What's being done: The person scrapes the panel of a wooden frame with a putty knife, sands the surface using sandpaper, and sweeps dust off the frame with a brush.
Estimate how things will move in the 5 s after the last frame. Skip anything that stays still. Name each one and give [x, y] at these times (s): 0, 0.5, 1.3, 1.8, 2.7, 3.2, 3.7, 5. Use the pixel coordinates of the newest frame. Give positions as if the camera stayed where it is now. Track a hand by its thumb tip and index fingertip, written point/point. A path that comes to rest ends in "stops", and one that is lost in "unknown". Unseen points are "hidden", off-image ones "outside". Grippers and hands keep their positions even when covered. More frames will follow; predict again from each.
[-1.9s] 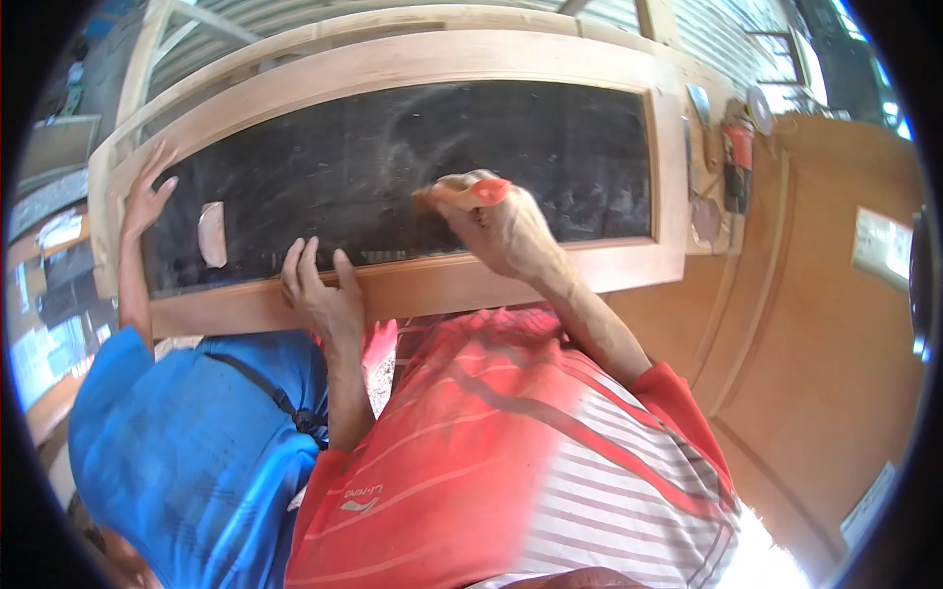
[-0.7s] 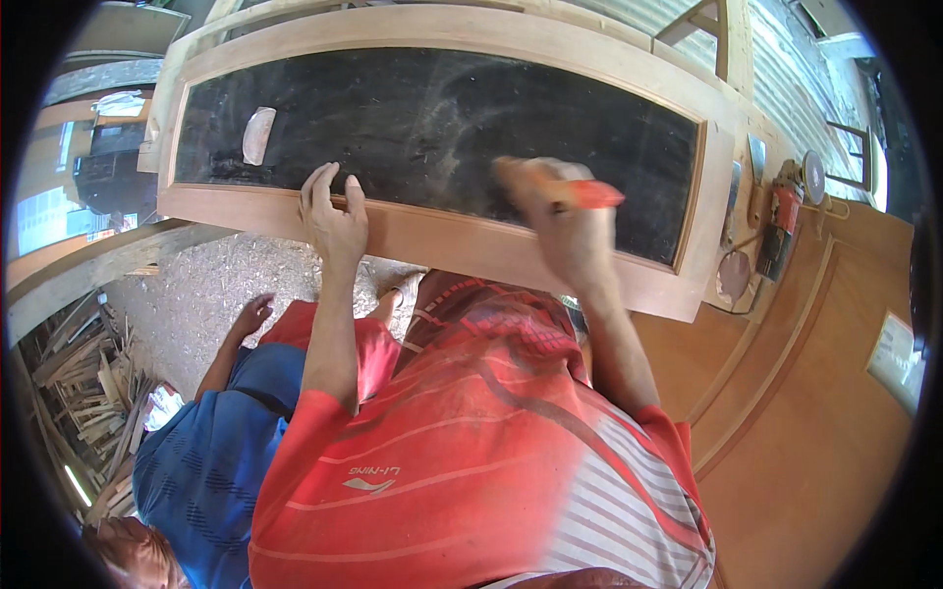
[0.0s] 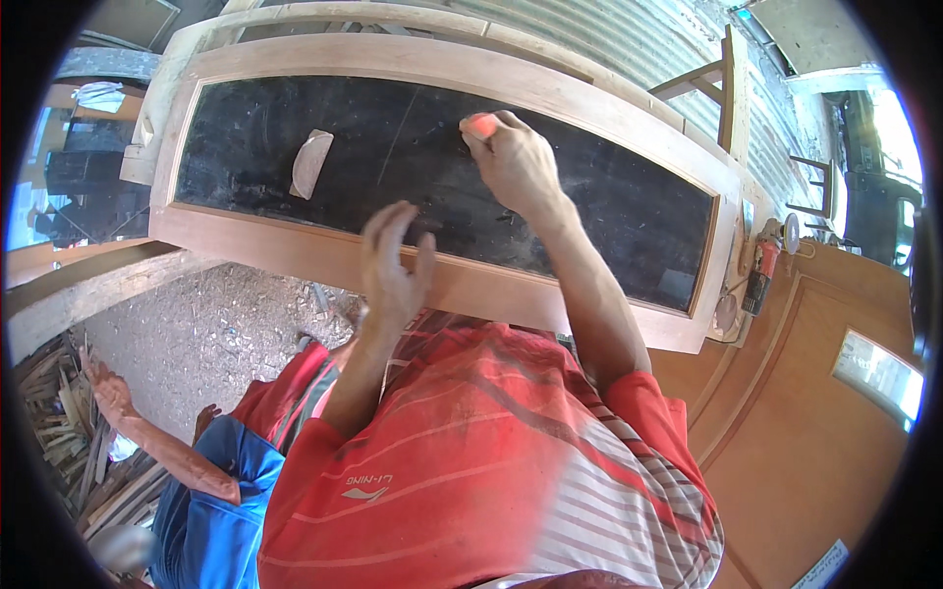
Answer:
paintbrush with red-tipped wooden handle: [477, 130] [491, 146] [444, 232] [536, 226] [707, 288] [697, 282] stops
metal putty knife: [739, 247] [739, 247] [739, 247] [739, 247] [739, 247] [727, 255] [675, 256] [623, 228]
left hand: [420, 234]/[403, 207] [326, 203]/[291, 176] [331, 205]/[296, 175] [328, 204]/[295, 176] [302, 197]/[265, 180] [289, 194]/[255, 181] [292, 190]/[259, 182] [296, 187]/[266, 183]
right hand: [488, 135]/[486, 123] [507, 159]/[492, 146] [478, 231]/[467, 214] [544, 234]/[537, 211] [701, 288]/[711, 259] [719, 269]/[724, 261] [680, 280]/[669, 256] [644, 250]/[625, 230]

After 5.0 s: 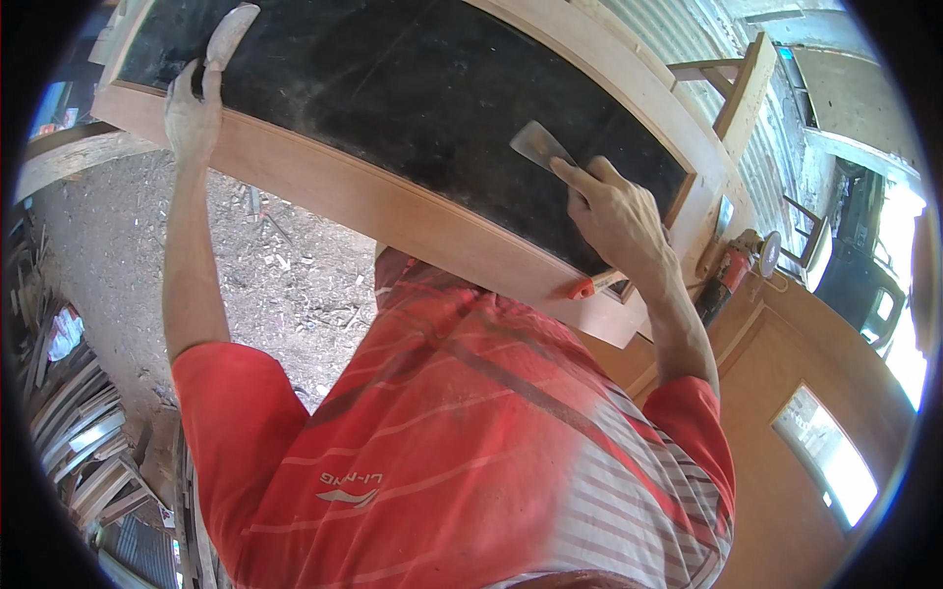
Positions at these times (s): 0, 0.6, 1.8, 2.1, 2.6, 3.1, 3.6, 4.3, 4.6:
metal putty knife: [554, 158] [522, 151] [494, 200] [466, 169] [453, 152] [428, 172] [410, 164] [452, 137] [467, 139]
right hand: [581, 199]/[563, 170] [554, 195]/[534, 162] [530, 237]/[508, 204] [504, 207]/[483, 173] [500, 198]/[481, 161] [485, 207]/[461, 177] [470, 202]/[447, 168] [492, 173]/[474, 136] [503, 172]/[485, 134]

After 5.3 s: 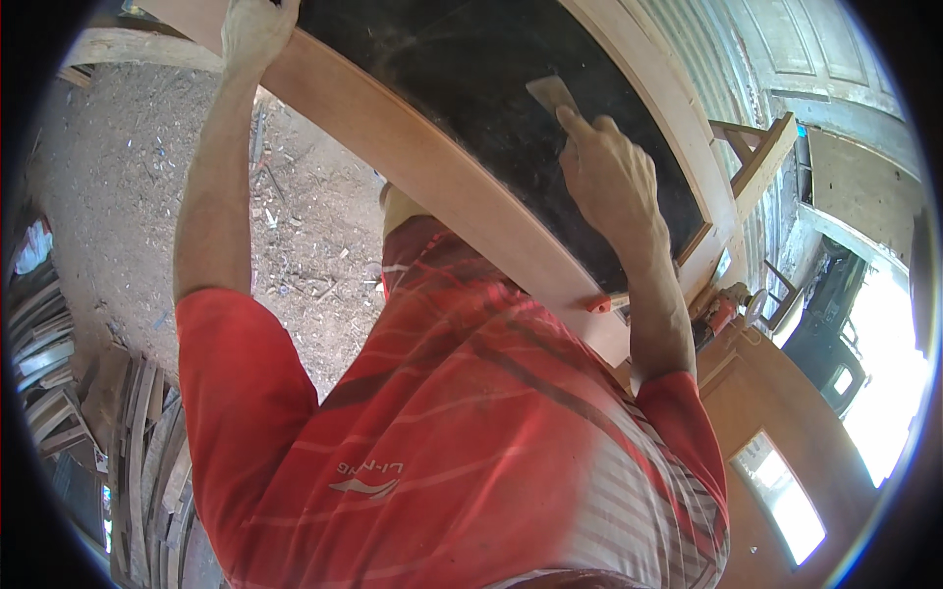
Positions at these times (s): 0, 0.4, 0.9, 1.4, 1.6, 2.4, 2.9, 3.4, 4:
metal putty knife: [561, 106] [564, 99] [579, 98] [601, 95] [604, 90] [606, 74] [594, 214] [572, 128] [587, 129]
right hand: [574, 151]/[569, 116] [578, 143]/[570, 112] [595, 135]/[583, 106] [619, 124]/[606, 99] [623, 118]/[612, 93] [620, 114]/[610, 86] [608, 258]/[599, 221] [590, 179]/[579, 146] [607, 176]/[594, 144]

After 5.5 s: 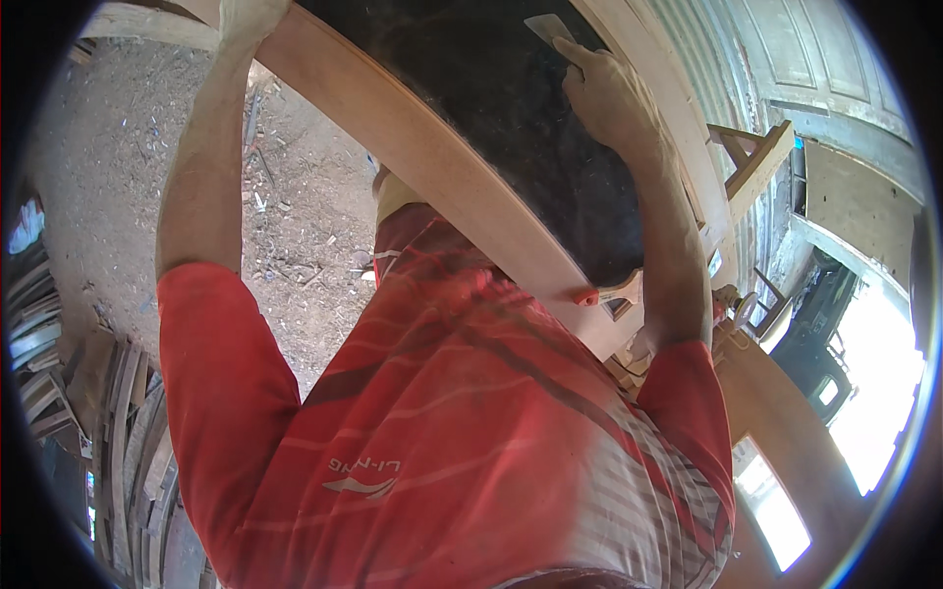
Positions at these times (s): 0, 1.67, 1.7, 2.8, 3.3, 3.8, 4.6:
metal putty knife: [560, 38] [569, 207] [571, 203] outside outside outside [544, 43]
right hand: [583, 83]/[565, 54] [592, 261]/[577, 222] [591, 251]/[577, 210] [527, 11]/outside [526, 15]/outside [512, 4]/outside [561, 60]/[547, 35]

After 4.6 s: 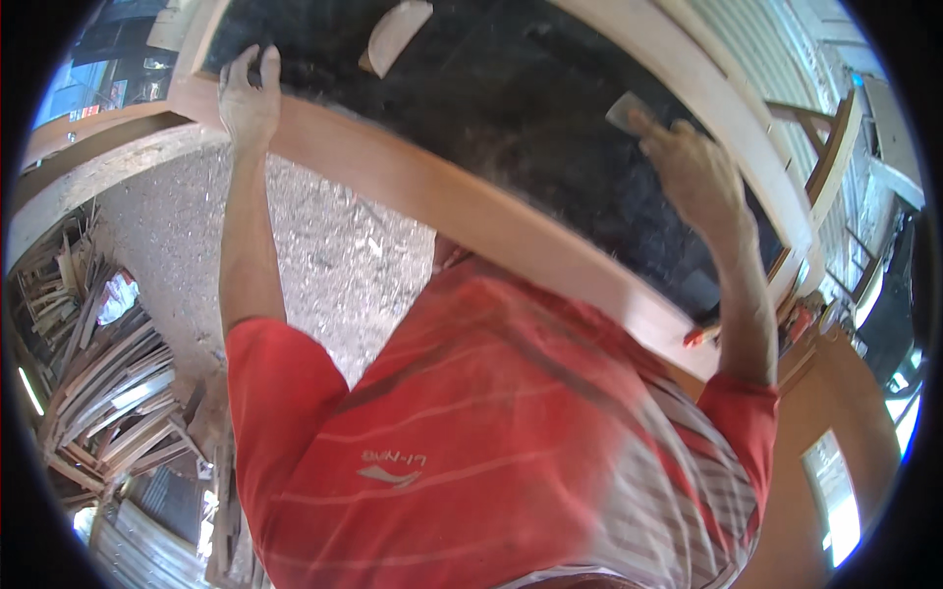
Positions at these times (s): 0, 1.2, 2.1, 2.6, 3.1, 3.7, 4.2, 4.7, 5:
metal putty knife: [638, 122] [655, 106] [576, 33] [577, 31] [573, 29] [646, 130] [618, 103] [574, 47] [608, 126]
right hand: [657, 141]/[638, 111] [668, 129]/[654, 103] [600, 50]/[585, 38] [595, 50]/[580, 33] [593, 54]/[572, 30] [656, 149]/[645, 122] [635, 122]/[625, 101] [590, 68]/[575, 49] [624, 142]/[613, 125]

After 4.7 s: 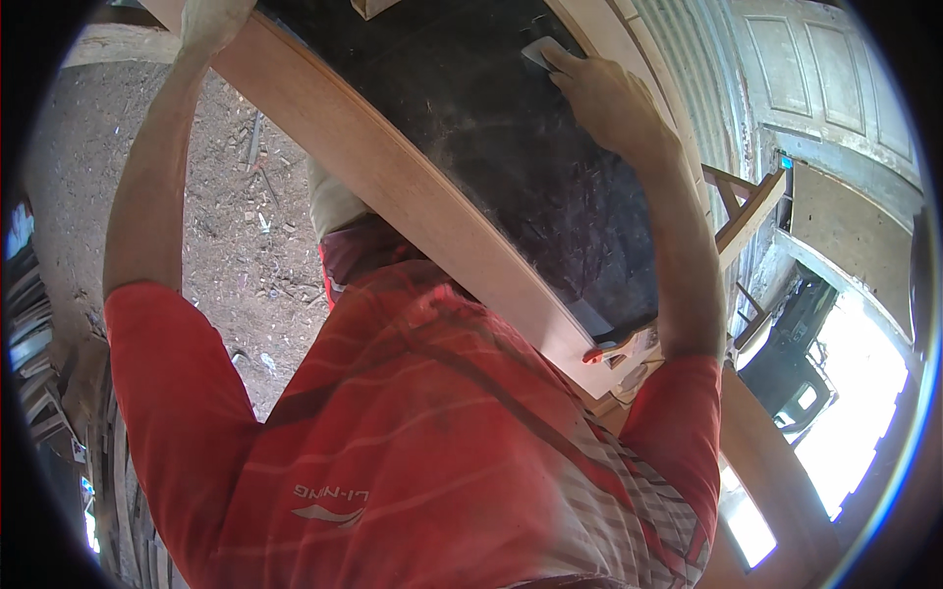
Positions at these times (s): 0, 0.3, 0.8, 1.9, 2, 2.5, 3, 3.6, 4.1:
metal putty knife: [553, 59] [557, 139] [521, 81] [537, 57] [546, 74] [541, 73] [535, 63] [631, 21] [545, 162]
right hand: [560, 82]/[551, 62] [570, 158]/[562, 140] [539, 108]/[526, 90] [549, 82]/[545, 69] [558, 92]/[554, 79] [556, 93]/[543, 72] [547, 80]/[537, 65] [624, 28]/outside [537, 175]/[545, 141]

